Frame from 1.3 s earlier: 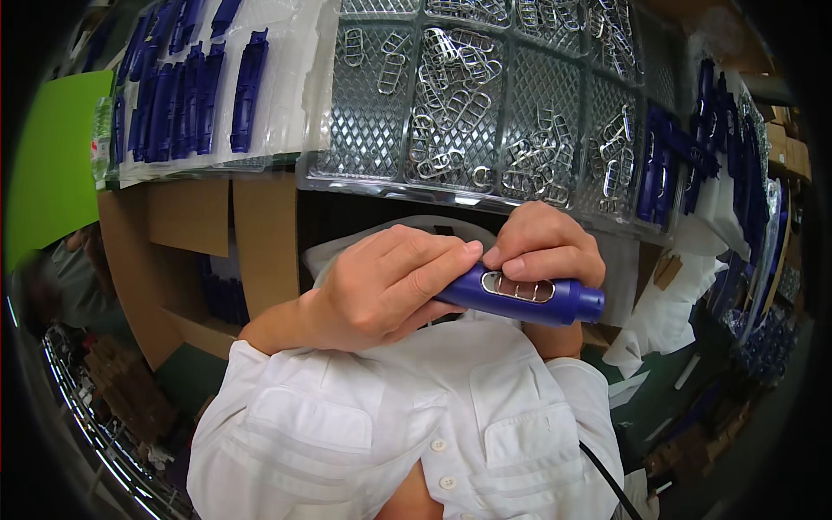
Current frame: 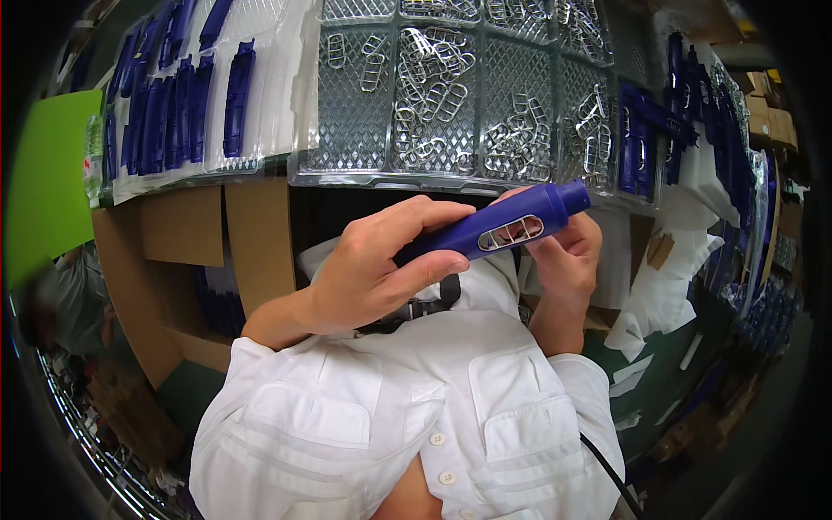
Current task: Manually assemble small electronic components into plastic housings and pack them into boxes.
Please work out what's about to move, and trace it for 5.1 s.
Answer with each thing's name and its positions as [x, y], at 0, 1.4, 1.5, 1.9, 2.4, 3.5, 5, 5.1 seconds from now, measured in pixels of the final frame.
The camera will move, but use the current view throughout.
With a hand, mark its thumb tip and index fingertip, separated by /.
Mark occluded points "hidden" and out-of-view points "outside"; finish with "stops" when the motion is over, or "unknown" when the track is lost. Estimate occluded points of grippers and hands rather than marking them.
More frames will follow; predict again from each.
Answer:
blue plastic housing: hidden hidden hidden hidden hidden [437, 215] [471, 241] [474, 245]
chrome oval trim insert: hidden hidden hidden hidden [503, 57] [533, 198] [467, 215] [467, 219]
left hand: [461, 271]/[469, 215] [202, 256]/[197, 246] [211, 281]/[204, 275] [225, 364]/[218, 368] [261, 319]/[258, 317] [411, 208]/[460, 190] [454, 220]/[465, 212] [455, 220]/[462, 219]
right hand: [525, 238]/[522, 190] [632, 74]/[632, 61] [545, 71]/[541, 54] [489, 56]/[478, 43] [496, 69]/[501, 50] [530, 210]/[540, 195] [479, 203]/[493, 180] [482, 206]/[492, 185]

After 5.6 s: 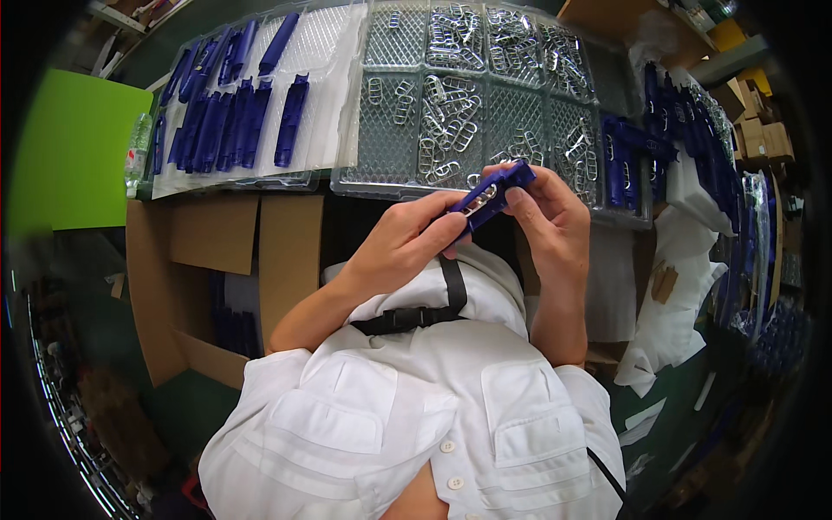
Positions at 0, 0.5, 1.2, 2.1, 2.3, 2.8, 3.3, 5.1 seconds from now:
blue plastic housing: [478, 204] [437, 161] [367, 17] outside outside outside hidden hidden
blue plastic housing: hidden hidden hidden hidden hidden hidden [217, 343] [473, 188]
chrome oval trim insert: [480, 200] [476, 191] [385, 23] hidden hidden hidden hidden hidden
chrome oval trim insert: hidden hidden hidden hidden hidden hidden [519, 123] [472, 182]
left hand: [459, 215]/[471, 206] [439, 223]/[432, 168] [365, 50]/[357, 25] [172, 234]/[166, 225] [206, 304]/[203, 300] [231, 337]/[224, 337] [220, 342]/[219, 342] [459, 217]/[481, 196]
right hand: [511, 190]/[504, 167] [506, 184]/[508, 145] [511, 136]/[511, 114] [516, 59]/[513, 45] [541, 63]/[537, 50] [579, 78]/[576, 69] [528, 109]/[527, 100] [489, 172]/[497, 159]

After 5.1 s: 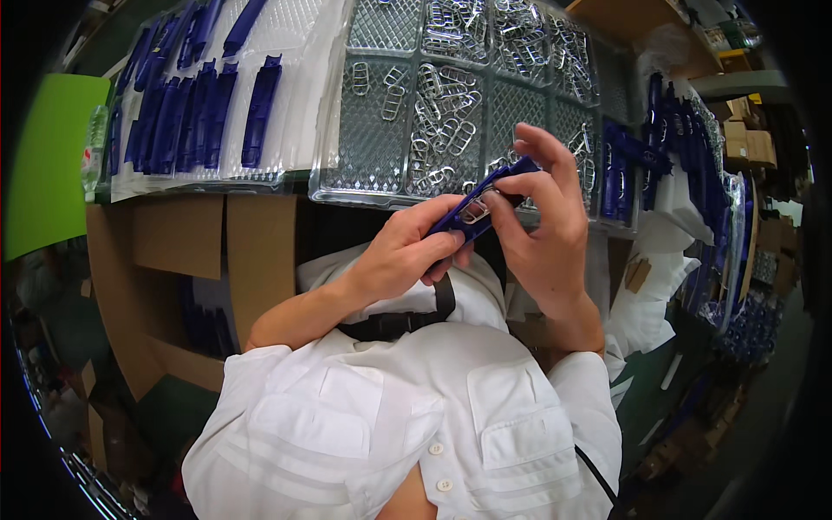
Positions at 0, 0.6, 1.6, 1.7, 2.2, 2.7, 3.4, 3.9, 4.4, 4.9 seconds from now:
blue plastic housing: [476, 208] [482, 201] [488, 216] [489, 216] [486, 212] [514, 197] [499, 203] [502, 204] [496, 200] [491, 207]
chrome oval trim insert: [478, 205] [480, 209] [512, 208] [514, 207] [510, 198] [535, 189] [516, 177] [524, 176] stops
left hand: [457, 237]/[480, 212] [470, 211]/[471, 219] [466, 243]/[476, 189] [464, 244]/[474, 188] [464, 244]/[471, 185] [487, 282]/[500, 204] [504, 297]/[519, 195] [501, 288]/[513, 202] [486, 273]/[496, 201] [483, 273]/[498, 201]
right hand: [497, 194]/[509, 183] [492, 194]/[501, 173] [555, 226]/[547, 145] [555, 222]/[544, 142] [551, 207]/[536, 131] [581, 160]/[538, 99] [556, 151]/[516, 112] [564, 153]/[520, 119] [553, 157]/[523, 118] [545, 161]/[524, 126]

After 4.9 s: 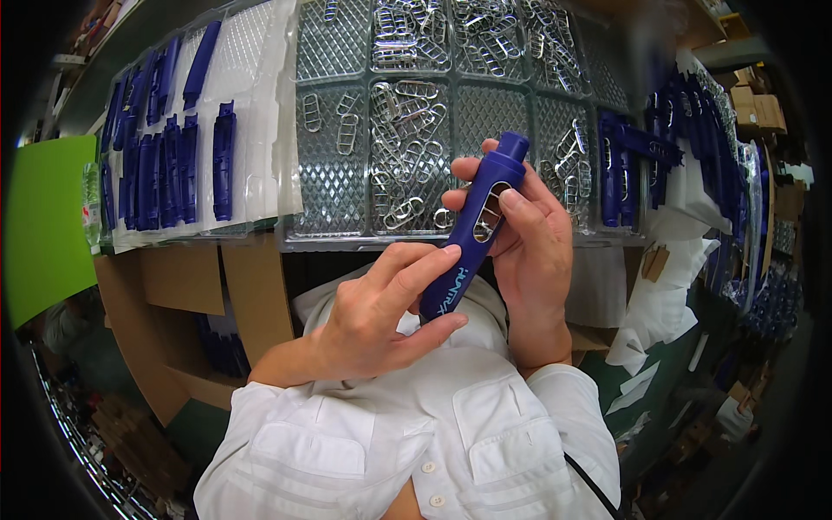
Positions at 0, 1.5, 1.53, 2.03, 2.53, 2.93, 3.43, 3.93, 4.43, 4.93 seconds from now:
blue plastic housing: [476, 227] [473, 225] [473, 225] [440, 166] outside outside outside stops
blue plastic housing: hidden hidden hidden hidden hidden hidden hidden [219, 363] [305, 237] [430, 260]
chrome oval trim insert: [491, 212] [490, 216] [490, 216] [466, 148] hidden hidden hidden hidden hidden hidden
chrome oval trim insert: hidden hidden hidden hidden hidden hidden [456, 83] [474, 105] [459, 231] [428, 263]
left hand: [454, 317]/[456, 246] [448, 300]/[456, 243] [448, 299]/[456, 242] [388, 217]/[383, 148] outside [213, 333]/[211, 327] [240, 353]/[236, 348] [221, 363]/[218, 367] [266, 243]/[311, 211] [400, 296]/[435, 252]
right hand: [512, 190]/[492, 143] [513, 194]/[480, 170] [514, 193]/[481, 170] [533, 200]/[531, 143] [538, 189]/[542, 150] [446, 86]/[433, 78] [462, 84]/[460, 79] [478, 106]/[469, 94] [483, 212]/[475, 186] [459, 252]/[458, 241]

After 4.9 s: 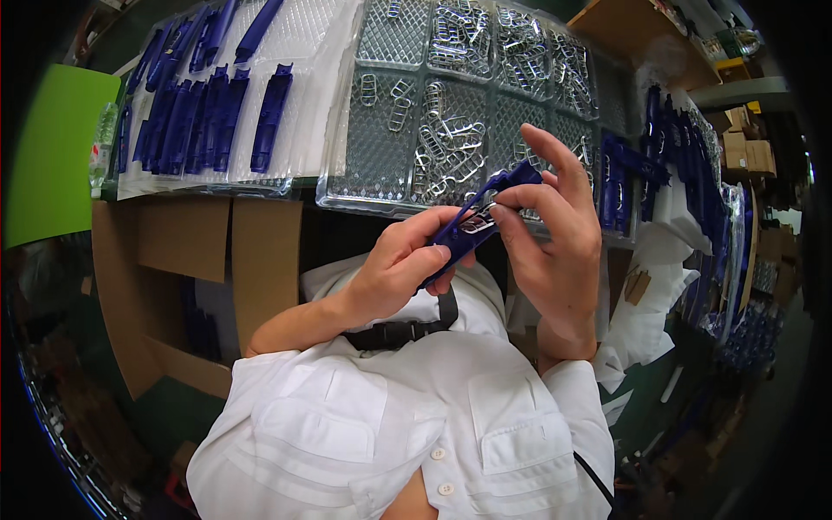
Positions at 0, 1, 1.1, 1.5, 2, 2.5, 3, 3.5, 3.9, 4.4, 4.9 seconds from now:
blue plastic housing: [476, 218] [471, 214] [472, 210] [474, 191] [495, 228] [492, 209] [546, 257] [711, 176] hidden hidden hidden
chrome oval trim insert: [480, 216] [468, 216] [470, 213] [469, 199] [509, 229] [505, 206] [556, 262] [713, 177] hidden hidden hidden
left hand: [441, 253]/[473, 218] [459, 238]/[471, 230] [459, 224]/[466, 231] [458, 205]/[463, 219] [456, 259]/[467, 203] [457, 251]/[462, 194] [501, 266]/[538, 227] [308, 181]/[330, 167] [173, 299]/[174, 286] [193, 373]/[186, 375] [207, 347]/[199, 349]
right hand: [505, 209]/[509, 196] [478, 207]/[481, 179] [479, 204]/[481, 180] [482, 187]/[482, 167] [515, 224]/[521, 187] [527, 193]/[519, 156] [566, 285]/[587, 248] [715, 184]/[720, 193] [589, 159]/[586, 138] [497, 132]/[484, 114] [485, 127]/[475, 123]

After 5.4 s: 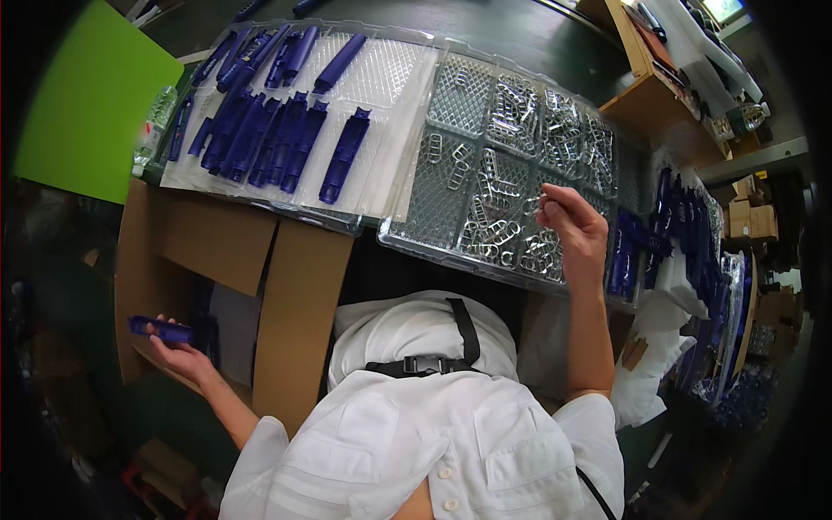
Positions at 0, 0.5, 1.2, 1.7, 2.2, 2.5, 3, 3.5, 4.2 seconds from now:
blue plastic housing: [161, 330] [495, 230] [472, 225] [480, 232] [470, 250] [479, 250] [495, 277] [502, 261] [491, 251]
chrome oval trim insert: [538, 204] [517, 267] [503, 254] [525, 259] [575, 255] [543, 248] [501, 272] [501, 265] [489, 256]
left hand: [150, 336]/[149, 320] [510, 277]/[502, 221] [497, 251]/[484, 214] [501, 253]/[494, 223] [474, 244]/[486, 230] [469, 271]/[492, 231] [475, 297]/[505, 262] [493, 287]/[504, 264] [489, 257]/[488, 264]
right hand: [550, 205]/[545, 185] [515, 274]/[515, 264] [512, 262]/[514, 250] [540, 259]/[541, 247] [590, 258]/[602, 250] [555, 246]/[567, 235] [517, 263]/[524, 257] [513, 255]/[521, 255] [498, 242]/[509, 232]

